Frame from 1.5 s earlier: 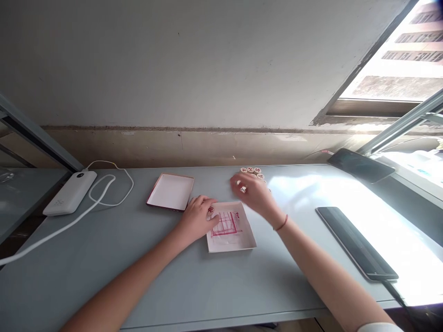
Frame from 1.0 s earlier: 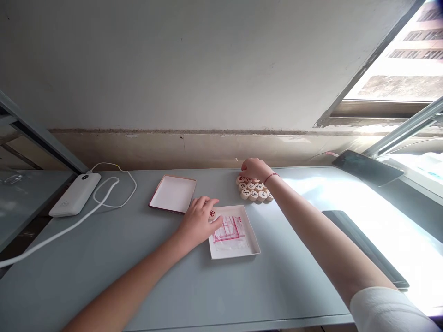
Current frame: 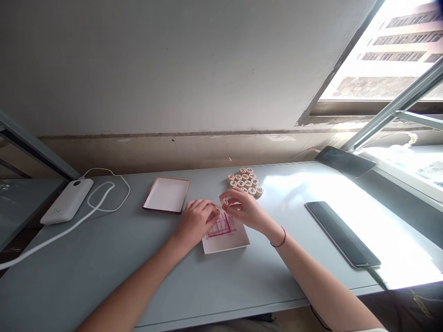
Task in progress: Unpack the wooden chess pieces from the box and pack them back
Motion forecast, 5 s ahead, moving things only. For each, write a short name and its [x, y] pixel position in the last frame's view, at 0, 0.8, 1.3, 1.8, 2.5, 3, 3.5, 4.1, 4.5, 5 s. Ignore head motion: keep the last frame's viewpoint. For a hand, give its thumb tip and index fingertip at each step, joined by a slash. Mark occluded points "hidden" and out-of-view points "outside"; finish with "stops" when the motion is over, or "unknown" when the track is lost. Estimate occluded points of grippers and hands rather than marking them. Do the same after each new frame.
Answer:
round wooden chess piece: [243, 171] [243, 171] [241, 171] [224, 181] [221, 212] [221, 211] stops
round wooden chess piece: [250, 171] [250, 171] [250, 171] [250, 171] [250, 171] [250, 171] [250, 171] [248, 169] [226, 201] [227, 214]
left hand: [216, 215]/[216, 217] [212, 217]/[218, 203] [214, 215]/[219, 208] [218, 203]/[219, 186] [221, 216]/[222, 213] [214, 217]/[221, 205] [222, 216]/[224, 207] [227, 220]/[221, 198] [224, 211]/[227, 200] [227, 217]/[230, 218]
right hand: [224, 206]/[220, 202] [220, 211]/[220, 209] [239, 174]/[240, 170] [222, 185]/[222, 180] [230, 207]/[227, 200] [227, 213]/[225, 215] [241, 184]/[241, 185] [247, 170]/[246, 166] [223, 209]/[222, 201] [236, 198]/[232, 193]

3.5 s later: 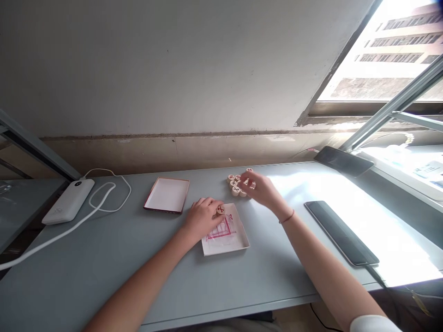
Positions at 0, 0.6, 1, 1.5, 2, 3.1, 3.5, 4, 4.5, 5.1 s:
round wooden chess piece: [249, 171] [248, 169] [226, 200] [227, 213] [228, 209] [227, 207] [227, 202] stops
round wooden chess piece: [231, 177] [231, 177] [231, 177] [231, 177] [231, 177] [231, 177] [230, 175] [228, 172] [206, 203] [203, 220]
left hand: [222, 215]/[224, 206] [227, 219]/[221, 198] [224, 210]/[227, 199] [227, 216]/[229, 217] [224, 214]/[229, 213] [203, 216]/[209, 209] [203, 211]/[208, 203] [202, 214]/[206, 203] [209, 211]/[210, 198] [204, 223]/[207, 221]
right hand: [240, 183]/[240, 184] [246, 169]/[245, 166] [223, 208]/[222, 200] [235, 197]/[232, 193] [231, 205]/[229, 201] [232, 211]/[226, 209] [229, 182]/[227, 177] [229, 180]/[228, 176] [208, 204]/[208, 202] [219, 216]/[210, 213]

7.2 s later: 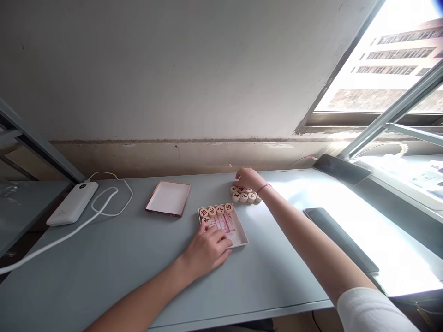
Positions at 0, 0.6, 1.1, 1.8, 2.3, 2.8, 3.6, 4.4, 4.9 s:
round wooden chess piece: [237, 181] [219, 198] [218, 217] [214, 217] [212, 212] stops
round wooden chess piece: [246, 183] [246, 183] [246, 183] [246, 183] [245, 182] [244, 181] [222, 208] [226, 217] [222, 213]
left hand: [230, 250]/[229, 248] [221, 212]/[222, 198] [215, 220]/[215, 214] [209, 221]/[213, 201] [212, 221]/[211, 196] [213, 219]/[211, 196] [220, 215]/[218, 213] [214, 220]/[213, 208] [212, 218]/[212, 208]
right hand: [235, 185]/[236, 180] [219, 203]/[218, 195] [224, 205]/[222, 201] [218, 220]/[215, 221] [242, 181]/[242, 180] [243, 186]/[243, 181] [227, 206]/[222, 201] [232, 221]/[225, 218] [224, 217]/[222, 216]

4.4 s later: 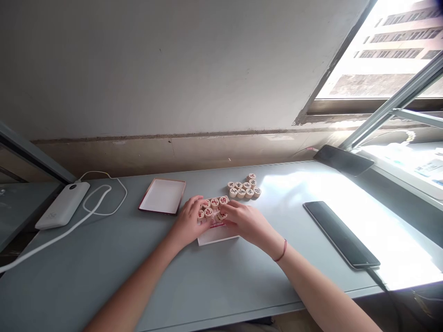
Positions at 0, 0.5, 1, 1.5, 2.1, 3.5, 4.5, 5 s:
round wooden chess piece: [221, 215] [218, 211] [217, 206] stops
round wooden chess piece: [252, 176] [252, 176] [248, 175] [233, 179] [225, 213] [225, 204] stops
round wooden chess piece: [231, 185] [231, 185] [231, 185] [231, 185] [231, 185] [231, 183] [209, 215] [206, 218]
left hand: [210, 218]/[208, 206] [208, 216]/[207, 205] [205, 218]/[207, 201] [217, 204]/[219, 191] [225, 214]/[228, 214] [220, 234]/[217, 232] [204, 218]/[209, 214] [202, 223]/[205, 224]
right hand: [229, 218]/[221, 215] [220, 215]/[219, 213] [246, 175]/[248, 175] [230, 183]/[230, 179] [238, 196]/[236, 193] [229, 185]/[228, 181] [211, 208]/[212, 204] [210, 223]/[212, 220]

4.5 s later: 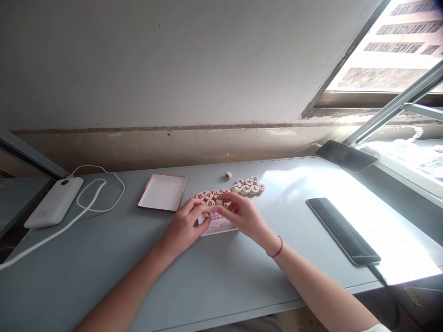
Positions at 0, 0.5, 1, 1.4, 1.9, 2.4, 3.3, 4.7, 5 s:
round wooden chess piece: [212, 213] [209, 215] [205, 217] [205, 217] [204, 217] [204, 217] [204, 217] [203, 213] [202, 213]
left hand: [208, 216]/[212, 212] [205, 221]/[208, 221] [205, 218]/[208, 218] [206, 219]/[209, 219] [199, 212]/[206, 209] [193, 209]/[203, 206] [190, 207]/[201, 201] [192, 211]/[201, 202] [193, 211]/[203, 203]
right hand: [215, 206]/[215, 201] [213, 220]/[215, 217] [228, 181]/[227, 183] [239, 175]/[237, 178] [241, 172]/[236, 173] [214, 219]/[209, 213] [214, 222]/[208, 215] [222, 189]/[221, 189] [237, 179]/[239, 181]

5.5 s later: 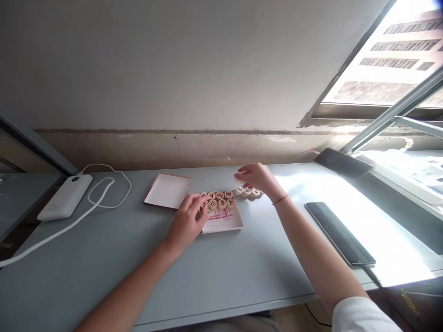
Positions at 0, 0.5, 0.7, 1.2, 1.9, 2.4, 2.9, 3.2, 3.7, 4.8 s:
round wooden chess piece: [237, 177] [220, 207] [219, 212] [216, 217] [215, 212] stops
round wooden chess piece: hidden hidden hidden [253, 184] [251, 183] [249, 182] [250, 184] [243, 182] [226, 206] [227, 213]
left hand: [203, 208]/[211, 199] [220, 214]/[225, 202] [220, 214]/[223, 211] [209, 214]/[215, 210] [206, 216]/[216, 207] [207, 214]/[215, 208] [208, 215]/[215, 211] [212, 214]/[218, 205] [216, 215]/[222, 206] [215, 219]/[219, 207]
right hand: [235, 177]/[237, 175] [220, 204]/[215, 205] [231, 193]/[226, 194] [224, 214]/[220, 214] [235, 189]/[233, 188] [245, 186]/[247, 185] [246, 186]/[247, 185] [241, 183]/[241, 186] [229, 218]/[219, 207] [230, 210]/[228, 215]

